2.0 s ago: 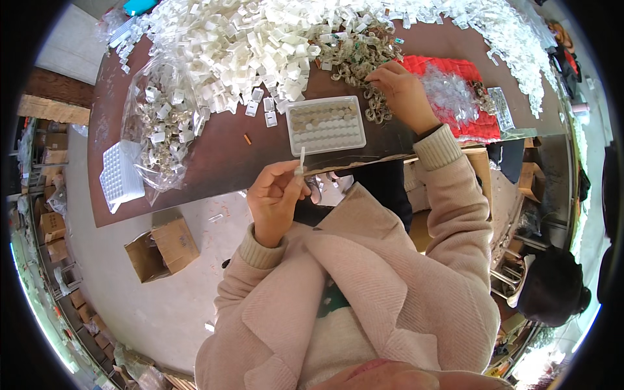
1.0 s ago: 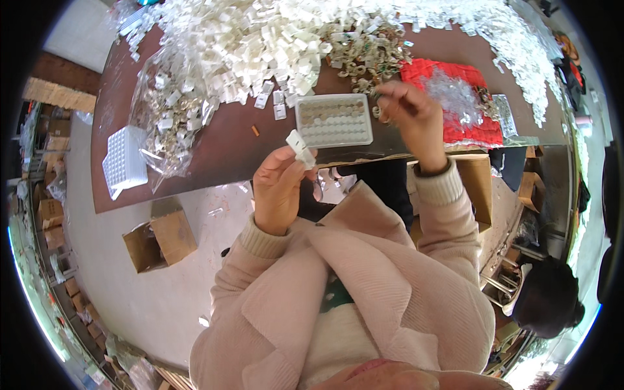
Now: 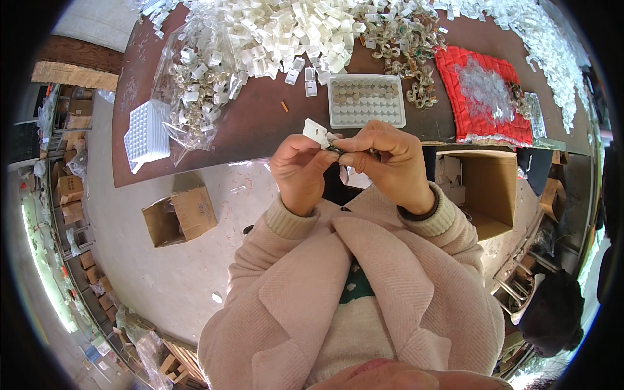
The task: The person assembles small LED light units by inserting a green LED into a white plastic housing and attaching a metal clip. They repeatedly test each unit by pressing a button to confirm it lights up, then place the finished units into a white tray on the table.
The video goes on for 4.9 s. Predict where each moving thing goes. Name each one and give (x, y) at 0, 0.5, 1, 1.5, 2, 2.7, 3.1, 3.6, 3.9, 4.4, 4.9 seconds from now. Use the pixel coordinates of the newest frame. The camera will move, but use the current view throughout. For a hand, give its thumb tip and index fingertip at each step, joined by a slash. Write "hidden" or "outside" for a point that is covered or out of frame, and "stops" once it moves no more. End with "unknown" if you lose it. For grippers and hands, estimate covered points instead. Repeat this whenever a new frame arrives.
white hinged plastic housing: (319, 135) (319, 133) (317, 128) (324, 127) (329, 122) (339, 128) (327, 123) (326, 124) (326, 127) (337, 145) (330, 143)
coiled LED wire with green circuit board: (336, 148) (370, 146) (354, 155) (348, 162) (344, 162) (348, 175) (341, 165) (341, 169) (335, 178) (332, 183) (335, 177)
left hand: (328, 154)/(318, 144) (327, 153)/(312, 142) (317, 150)/(308, 140) (322, 143)/(319, 132) (319, 137)/(322, 127) (328, 144)/(331, 132) (319, 136)/(320, 125) (315, 140)/(319, 131) (315, 143)/(318, 134) (317, 144)/(333, 139) (308, 140)/(327, 133)
right hand: (343, 160)/(338, 143) (348, 151)/(351, 142) (340, 161)/(333, 144) (380, 119)/(377, 105) (382, 98)/(381, 92) (352, 141)/(345, 131) (354, 103)/(347, 91) (341, 135)/(336, 127) (339, 155)/(333, 140) (346, 137)/(343, 124) (342, 152)/(334, 143)

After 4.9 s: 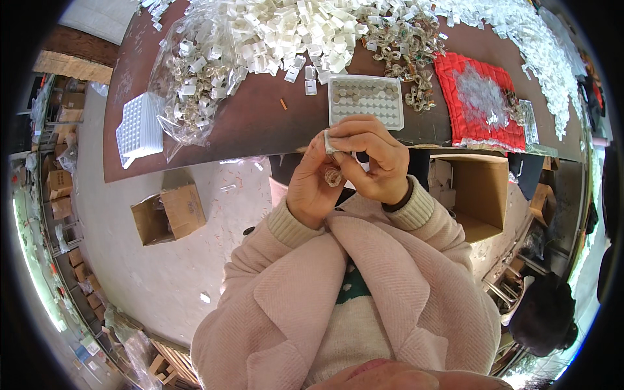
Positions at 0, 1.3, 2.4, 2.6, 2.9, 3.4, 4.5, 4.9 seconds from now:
white hinged plastic housing: (330, 142) (330, 129) (325, 126) (337, 138) (328, 148) (325, 146) (351, 151) (349, 153)
coiled LED wire with green circuit board: (332, 176) (338, 171) (331, 171) (341, 176) (333, 179) (329, 178) (349, 182) (350, 183)
left hand: (307, 139)/(326, 132) (317, 141)/(324, 132) (315, 142)/(323, 131) (321, 144)/(336, 139) (311, 146)/(332, 133) (307, 144)/(326, 132) (339, 142)/(348, 149) (336, 150)/(345, 141)
right hand: (342, 152)/(336, 142) (343, 148)/(343, 138) (336, 154)/(337, 133) (345, 127)/(337, 121) (340, 159)/(337, 147) (333, 156)/(331, 145) (465, 110)/(465, 106) (402, 129)/(398, 122)

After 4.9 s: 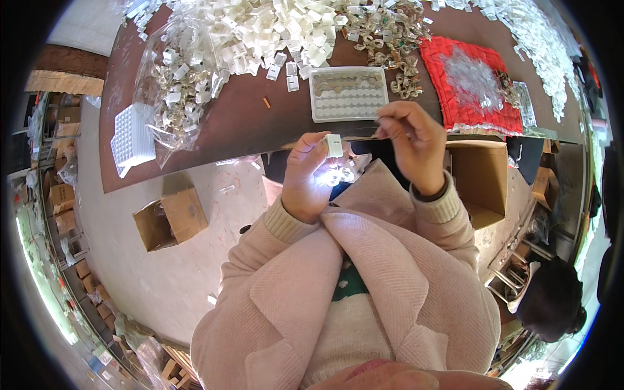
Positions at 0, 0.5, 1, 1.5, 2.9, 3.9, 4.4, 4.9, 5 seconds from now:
white hinged plastic housing: (333, 146) (330, 151) (328, 151) (324, 141) (318, 161) hidden hidden hidden hidden
coiled LED wire with green circuit board: (336, 176) (338, 180) (333, 178) (330, 166) (316, 176) hidden hidden hidden hidden
coiled LED wire with green circuit board: hidden hidden hidden (399, 78) (347, 152) (331, 151) (327, 145) (349, 128) (345, 126)
left hand: (319, 144)/(329, 134) (315, 153)/(318, 140) (311, 149)/(314, 144) (309, 135)/(324, 123) (347, 169)/(335, 144) (314, 146)/(319, 136) (307, 126)/(308, 119) (277, 80)/(281, 76) (279, 89)/(277, 86)
right hand: (387, 118)/(383, 111) (342, 144)/(338, 136) (342, 148)/(338, 140) (401, 73)/(407, 59) (353, 132)/(353, 120) (347, 151)/(332, 132) (350, 145)/(339, 131) (361, 135)/(357, 123) (359, 136)/(355, 123)

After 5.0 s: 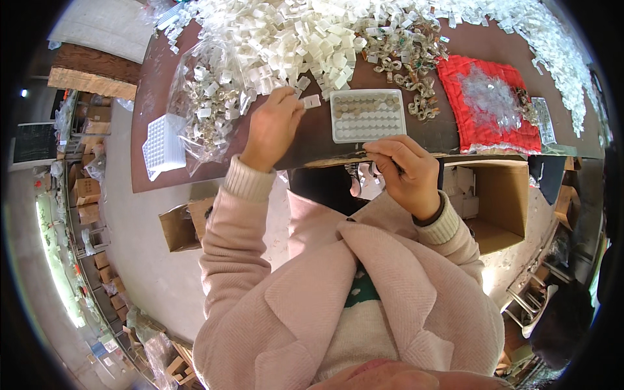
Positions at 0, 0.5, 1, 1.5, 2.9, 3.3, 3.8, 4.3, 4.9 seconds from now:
white hinged plastic housing: (309, 101) (352, 154) (327, 159) (323, 151) (314, 137) (317, 136) (327, 139) (317, 138) (320, 143)
coiled LED wire with green circuit board: (361, 147) (361, 158) (344, 169) (337, 166) (336, 174) (336, 174) (338, 187) (332, 179) (332, 189)
left hand: (303, 110)/(301, 106) (347, 170)/(352, 151) (336, 172)/(324, 160) (332, 169)/(317, 160) (308, 149)/(309, 143) (313, 150)/(312, 142) (319, 154)/(322, 147) (311, 148)/(312, 143) (315, 156)/(316, 150)
right hand: (374, 157)/(371, 145) (369, 160)/(364, 147) (354, 168)/(350, 161) (346, 177)/(342, 163) (363, 115)/(358, 106) (347, 128)/(344, 119) (342, 158)/(329, 144) (347, 123)/(338, 108) (334, 152)/(326, 145)

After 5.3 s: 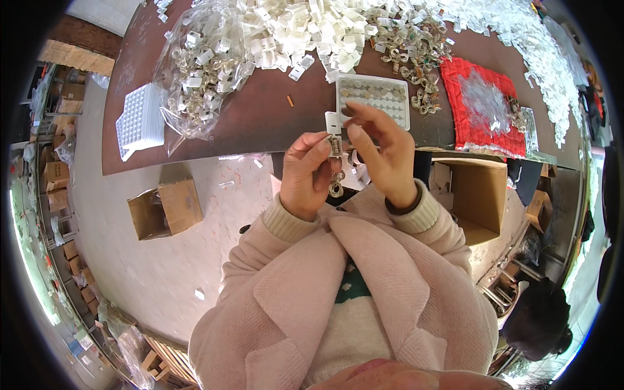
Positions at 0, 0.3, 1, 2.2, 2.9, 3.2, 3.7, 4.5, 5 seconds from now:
white hinged plastic housing: (333, 134) (338, 146) (326, 143) (365, 152) (355, 153) (358, 157) (342, 157) (330, 151) hidden
coiled LED wire with green circuit board: (336, 184) (343, 183) (332, 181) (372, 184) (361, 186) (361, 187) (342, 188) (341, 185) (337, 180)
coiled LED wire with green circuit board: hidden hidden hidden hidden hidden (432, 104) (437, 102) (366, 145) (356, 150)
left hand: (322, 146)/(325, 138) (323, 144)/(331, 138) (307, 139)/(326, 133) (351, 148)/(359, 140) (344, 149)/(348, 142) (343, 147)/(351, 142) (339, 143)/(349, 146) (355, 150)/(351, 139) (341, 139)/(342, 135)
right hand: (347, 133)/(344, 113) (346, 143)/(346, 127) (339, 164)/(338, 146) (406, 136)/(403, 132) (371, 147)/(369, 144) (396, 134)/(400, 121) (442, 105)/(449, 100) (372, 146)/(373, 132) (367, 148)/(361, 132)

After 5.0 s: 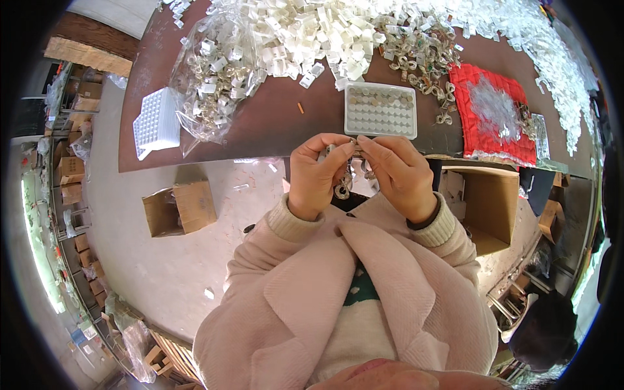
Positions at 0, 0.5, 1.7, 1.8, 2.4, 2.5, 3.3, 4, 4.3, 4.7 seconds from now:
coiled LED wire with green circuit board: (343, 185) hidden (307, 127) (317, 149) (335, 186) (335, 186) (346, 181) (344, 195) (342, 192) (340, 189)
coiled LED wire with green circuit board: (361, 156) (386, 132) (395, 125) (389, 118) (355, 141) (354, 143) (349, 145) (347, 168) stops
white hinged plastic housing: hidden hidden (340, 77) (351, 97) (335, 130) (333, 131) (341, 126) (330, 134) (343, 136) (339, 133)
left hand: (348, 145)/(350, 142) (352, 82)/(343, 73) (335, 92)/(327, 86) (344, 110)/(339, 104) (336, 148)/(327, 131) (337, 150)/(326, 133) (347, 151)/(335, 138) (330, 154)/(325, 146) (334, 149)/(337, 140) (332, 147)/(332, 137)
right hand: (373, 155)/(366, 139) (392, 141)/(393, 132) (392, 128)/(391, 116) (389, 122)/(386, 111) (364, 146)/(360, 135) (361, 149)/(357, 136) (361, 158)/(358, 139) (348, 169)/(348, 150) (388, 141)/(386, 128) (410, 106)/(408, 97)

